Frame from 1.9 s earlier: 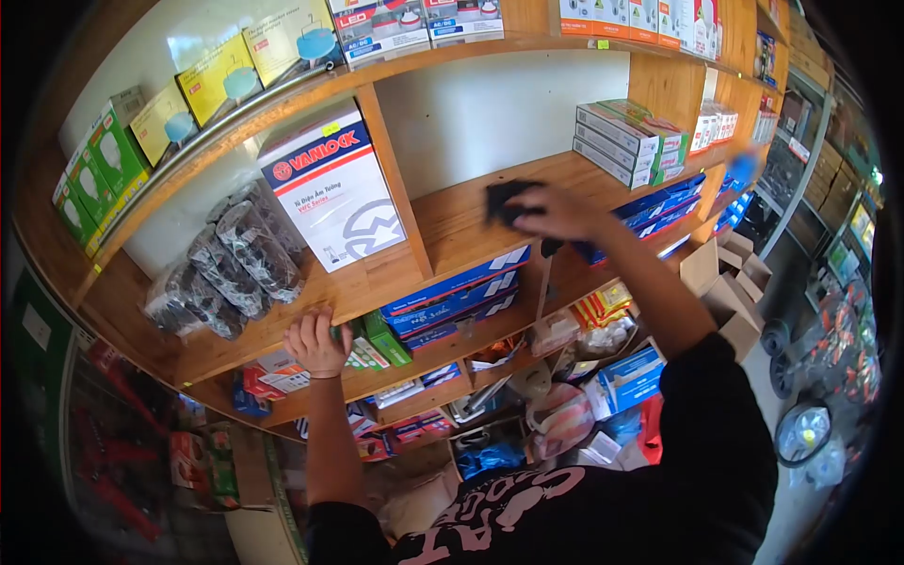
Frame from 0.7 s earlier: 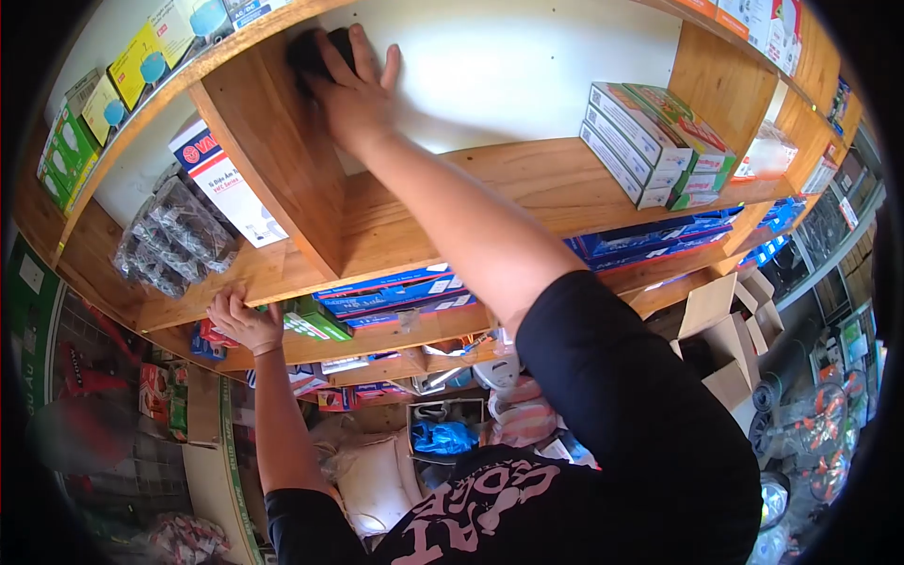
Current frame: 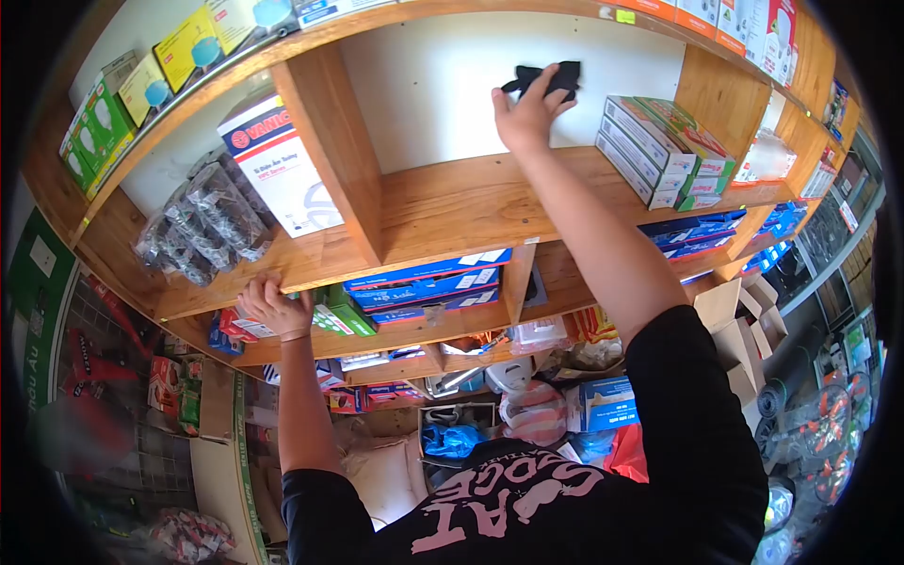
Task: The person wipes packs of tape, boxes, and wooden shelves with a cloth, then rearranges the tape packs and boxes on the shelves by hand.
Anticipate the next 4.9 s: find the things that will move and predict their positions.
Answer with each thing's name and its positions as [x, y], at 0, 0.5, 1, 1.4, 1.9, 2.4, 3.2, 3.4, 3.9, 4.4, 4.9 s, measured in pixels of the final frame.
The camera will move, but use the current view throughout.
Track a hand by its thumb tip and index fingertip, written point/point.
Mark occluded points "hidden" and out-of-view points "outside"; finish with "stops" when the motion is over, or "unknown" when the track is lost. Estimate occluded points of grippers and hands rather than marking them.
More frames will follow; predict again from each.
black cloth: [548, 81] hidden hidden hidden [520, 179] [485, 259] [376, 451] [433, 451] [512, 494] [586, 463] [589, 462]
left hand: [303, 280]/[272, 274] [303, 284]/[289, 273] [309, 282]/[289, 271] [304, 286]/[285, 273] [293, 307]/[266, 289] [420, 454]/[415, 429] [398, 462]/[390, 435] [424, 460]/[424, 441] [492, 497]/[505, 469] [613, 484]/[621, 459] [635, 448]/[663, 442]
right hand: [504, 88]/[559, 64] [402, 53]/[403, 37] [408, 60]/[405, 46] [390, 154]/[391, 129] [517, 191]/[517, 171] [491, 259]/[474, 235] [409, 455]/[384, 449] [491, 441]/[472, 438] [616, 437]/[602, 425] [828, 294]/[826, 269] [561, 390]/[548, 383]

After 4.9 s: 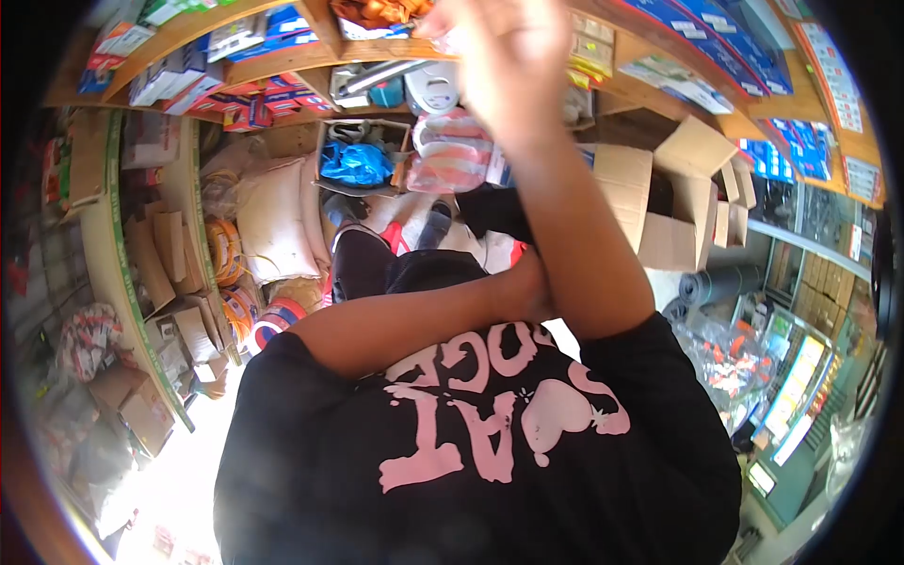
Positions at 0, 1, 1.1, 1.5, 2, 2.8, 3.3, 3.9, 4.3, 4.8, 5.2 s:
black cloth: [492, 212] [495, 227] [498, 237] [508, 259] [544, 254] [278, 249] [325, 229] [344, 225] stops
small flat white box: hidden [478, 216] [478, 216] [478, 216] [478, 216] [478, 216] [480, 211] [480, 213] [480, 213] [495, 213] [498, 212]
left hand: [575, 220]/[616, 239] [477, 182]/[491, 192] [477, 185]/[490, 195] [486, 203]/[496, 215] [497, 223]/[509, 244] [264, 289]/[285, 279] [319, 269]/[318, 264] [337, 252]/[334, 246] [340, 244]/[328, 238] stops
right hand: outside [558, 60]/[501, 52] [568, 61]/[517, 53] [568, 89]/[534, 78] [624, 267]/[601, 246] [450, 251]/[462, 248] [476, 226]/[487, 213] [472, 225]/[493, 224] [446, 232]/[454, 227] [474, 221]/[480, 211] [469, 217]/[478, 213]

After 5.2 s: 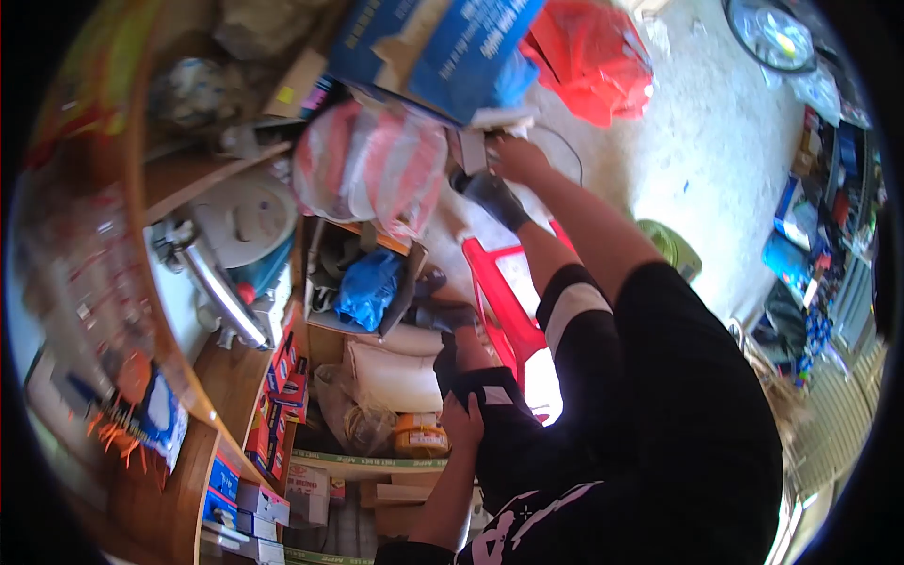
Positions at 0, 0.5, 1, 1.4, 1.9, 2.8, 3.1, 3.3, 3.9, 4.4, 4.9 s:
black cloth: [446, 367] [447, 428] outside outside outside outside outside outside hidden outside outside
small flat white box: [501, 119] [495, 151] stops
left hand: [471, 394]/[461, 391] [416, 443]/[433, 410] outside outside outside outside outside outside unknown
right hand: [495, 172]/[492, 150] [493, 422]/[445, 390] unknown

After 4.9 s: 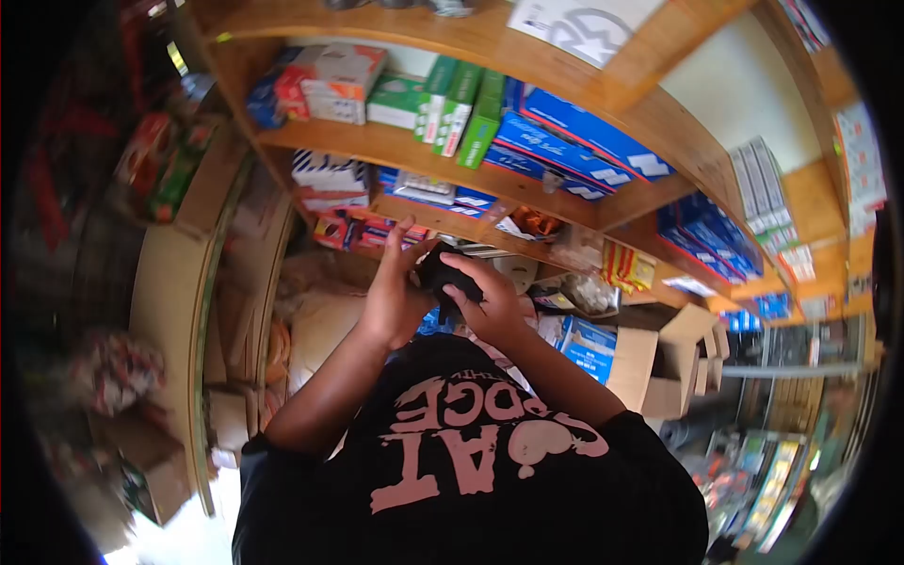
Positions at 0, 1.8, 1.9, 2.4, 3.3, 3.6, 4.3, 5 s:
black cloth: [449, 278] hidden hidden hidden hidden hidden [789, 182] [789, 182]
long blue box with red label: hidden [730, 240] [730, 240] [730, 240] [717, 229] [722, 256] [768, 215] [747, 187]
left hand: [394, 234]/[426, 224] [436, 394]/[430, 390] [441, 393]/[435, 389] [455, 290]/[447, 283] [504, 350]/[501, 333] [580, 323]/[578, 307] [610, 324]/[623, 305] [363, 321]/[357, 293]
right hand: [451, 291]/[451, 250] [823, 247]/[824, 237] [808, 290]/[806, 282] [658, 320]/[657, 318] [726, 241]/[727, 222] [728, 286]/[738, 266] [766, 257]/[784, 249] [749, 217]/[761, 215]

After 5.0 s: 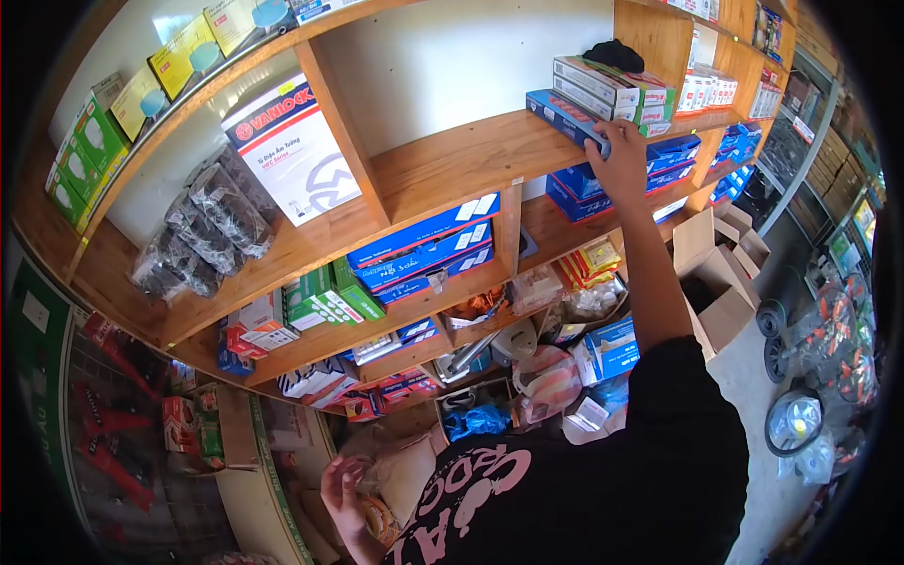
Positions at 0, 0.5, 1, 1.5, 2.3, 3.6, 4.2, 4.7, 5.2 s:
wrapped pack of black tape: [232, 210] [232, 210] [232, 210] [231, 206] [448, 95] [375, 111] stops
wrapped pack of black tape: [205, 236] [205, 236] [205, 236] [205, 236] [205, 236] [413, 219] [524, 170] [587, 161] [503, 91]
wrapped pack of black tape: [185, 261] [185, 261] [185, 261] [181, 259] [181, 256] [191, 224] [198, 244] [474, 112] [434, 87]
left hand: [349, 474]/[342, 458] [277, 440]/[267, 420] [185, 286]/[152, 287] [211, 278]/[164, 273] [214, 277]/[176, 278] [228, 246]/[161, 241] [237, 254]/[156, 255] [513, 150]/[419, 95] [452, 123]/[407, 73]
right hand: [591, 143]/[600, 127] [433, 280]/[434, 253] [240, 279]/[244, 208] [226, 242]/[246, 202] [423, 120]/[455, 88] [395, 266]/[422, 164] [539, 199]/[569, 120] [600, 197]/[639, 119] [508, 104]/[530, 67]

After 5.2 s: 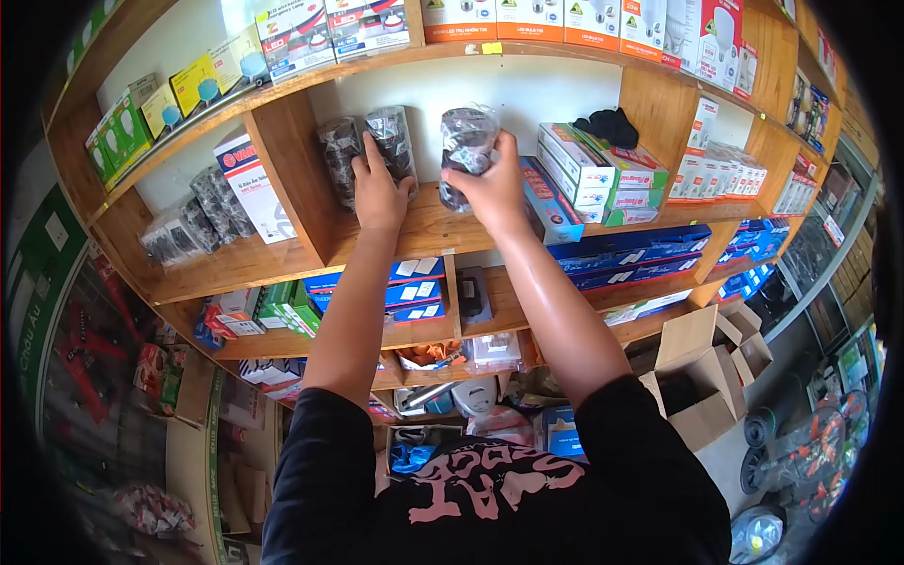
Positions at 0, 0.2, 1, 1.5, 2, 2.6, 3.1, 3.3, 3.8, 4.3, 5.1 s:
wrapped pack of black tape: [468, 155] [439, 152] [422, 149] [425, 144] [425, 144] [425, 144] [425, 144] [425, 144] [425, 144] [425, 144] hidden
wrapped pack of black tape: [391, 145] [383, 144] [371, 147] stops
pair of wrapped black tape packs: [223, 202] [223, 202] [223, 202] [223, 202] [219, 209] [194, 235] [301, 286] [353, 225] [347, 180] stops
black tape pack with loose wrap: [196, 223] [196, 223] [196, 223] [196, 223] [192, 219] [186, 223] [195, 224] [196, 219] [159, 306] [224, 383] [424, 169]
left hand: [407, 182]/[365, 131] [398, 186]/[374, 133] [331, 259]/[331, 254] [197, 225]/[158, 218] [201, 233]/[174, 218] [210, 250]/[180, 213] [196, 212]/[171, 199] [203, 210]/[176, 189] [157, 298]/[112, 275] [220, 386]/[169, 349] [409, 222]/[359, 167]
right hand: [445, 174]/[483, 135] [420, 167]/[454, 132] [396, 168]/[438, 111] [167, 274]/[164, 237] [184, 207]/[195, 171] [167, 250]/[162, 215] [251, 275]/[253, 214] [304, 201]/[331, 145] [306, 155]/[328, 117] [321, 116]/[341, 95] [416, 207]/[438, 178]

